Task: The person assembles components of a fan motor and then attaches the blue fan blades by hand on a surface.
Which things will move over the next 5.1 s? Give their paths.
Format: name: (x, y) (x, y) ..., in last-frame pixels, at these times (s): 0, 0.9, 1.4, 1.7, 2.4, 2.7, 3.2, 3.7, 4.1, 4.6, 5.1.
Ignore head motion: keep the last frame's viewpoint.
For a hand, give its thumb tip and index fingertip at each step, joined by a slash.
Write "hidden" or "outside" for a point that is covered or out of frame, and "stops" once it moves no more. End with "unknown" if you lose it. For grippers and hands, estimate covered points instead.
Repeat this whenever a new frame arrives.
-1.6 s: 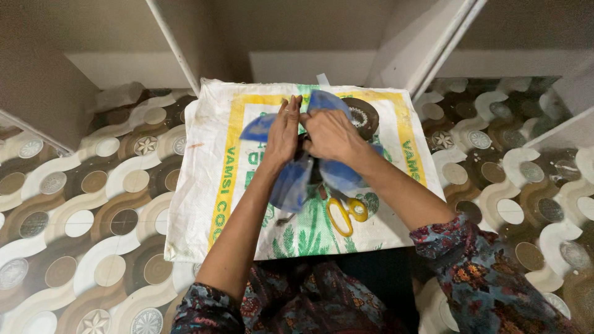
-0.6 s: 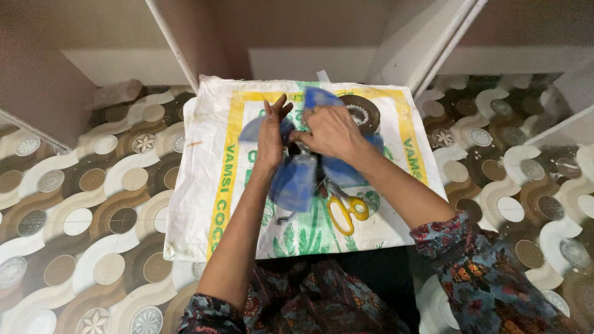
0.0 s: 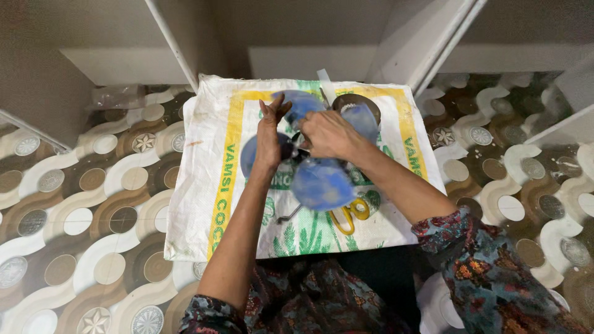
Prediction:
left hand: (261, 109)/(280, 94) (267, 110)/(283, 95) (274, 111)/(287, 101) (293, 125)/(292, 117) (288, 140)/(286, 139) (292, 139)/(284, 139) stops
right hand: (306, 143)/(311, 132) (308, 144)/(309, 135) (298, 139)/(312, 129) (301, 142)/(307, 132) (298, 135)/(309, 127) stops

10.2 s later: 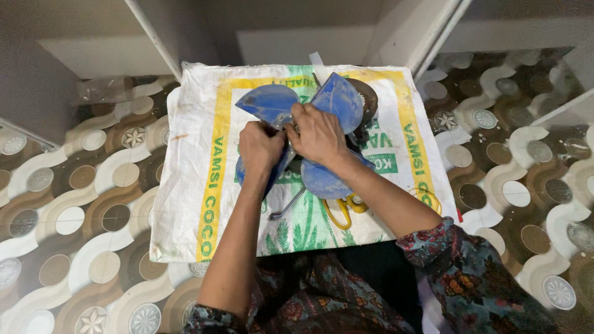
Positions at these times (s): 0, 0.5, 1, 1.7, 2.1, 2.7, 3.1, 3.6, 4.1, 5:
left hand: (282, 131)/(273, 136) (282, 130)/(271, 134) (282, 128)/(270, 133) (283, 130)/(272, 136) (279, 128)/(271, 134) (280, 128)/(271, 133) (281, 131)/(273, 135) (276, 130)/(271, 132) (287, 116)/(285, 122) (319, 188)/(312, 108)
right hand: (288, 125)/(299, 115) (289, 124)/(300, 116) (289, 124)/(300, 116) (289, 125)/(299, 114) (288, 125)/(299, 115) (289, 125)/(299, 115) (288, 125)/(299, 116) (289, 125)/(299, 115) (294, 129)/(297, 112) (320, 95)/(320, 96)

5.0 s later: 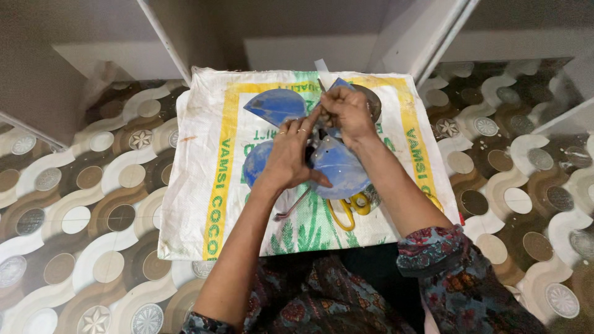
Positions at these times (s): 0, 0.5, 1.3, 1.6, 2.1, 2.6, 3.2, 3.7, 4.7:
blue fan blade assembly with rotor: (304, 138) (308, 137) (289, 112) (300, 110) (288, 116) (281, 113) (282, 115) (284, 114) (291, 105)
left hand: (322, 188)/(317, 110) (308, 201)/(359, 131) (308, 134)/(297, 70) (311, 130)/(304, 66) (288, 117)/(291, 60) (264, 76)/(270, 70) (274, 69)/(273, 77) (277, 64)/(277, 77) (296, 95)/(294, 79)
right hand: (324, 98)/(324, 99) (375, 85)/(374, 93) (367, 61)/(368, 69) (324, 106)/(323, 104) (333, 99)/(335, 101) (339, 135)/(339, 129) (340, 143)/(332, 132) (325, 119)/(323, 115) (300, 130)/(308, 122)

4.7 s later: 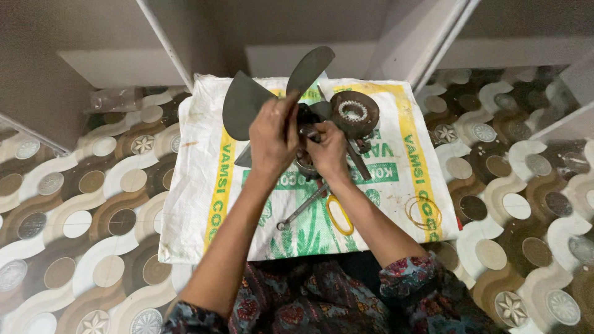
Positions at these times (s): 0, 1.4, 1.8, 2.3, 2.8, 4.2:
left hand: (298, 108)/(296, 92) (295, 113)/(303, 109) (298, 113)/(305, 109) (300, 114)/(306, 111) (281, 99)/(289, 94) (275, 98)/(296, 102)
right hand: (302, 140)/(311, 133) (296, 142)/(315, 133) (300, 139)/(313, 132) (301, 138)/(318, 131) (323, 127)/(331, 126) (307, 180)/(318, 143)

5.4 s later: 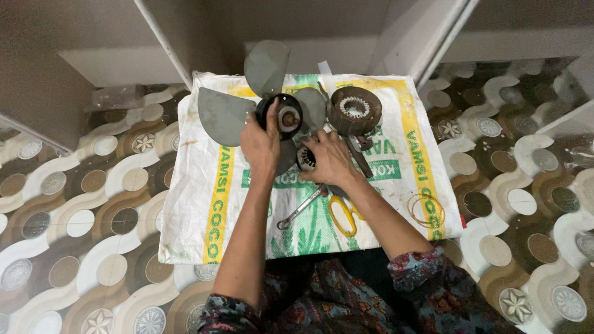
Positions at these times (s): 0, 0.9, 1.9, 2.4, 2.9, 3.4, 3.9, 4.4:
blue fan blade assembly with rotor: (278, 115) (272, 136) (278, 141) stops
grey slotted stator ring: (314, 159) (320, 142) (314, 146) (312, 151) (319, 144) (324, 133) (320, 131) (311, 133)
black motor end cover with bolts: hidden (313, 154) (303, 161) (302, 163) (297, 163) (307, 177) (323, 172) (325, 172)
left hand: (272, 107)/(259, 119) (254, 118)/(252, 136) (287, 142)/(302, 133) (285, 152)/(294, 142) (280, 155)/(289, 145) (284, 163)/(304, 160) (305, 151)/(314, 164) (303, 168)/(294, 160)
right hand: (302, 180)/(303, 139) (312, 171)/(316, 120) (306, 182)/(300, 121) (303, 186)/(297, 129) (314, 177)/(306, 124) (322, 164)/(315, 112) (310, 156)/(313, 111) (302, 160)/(306, 111)

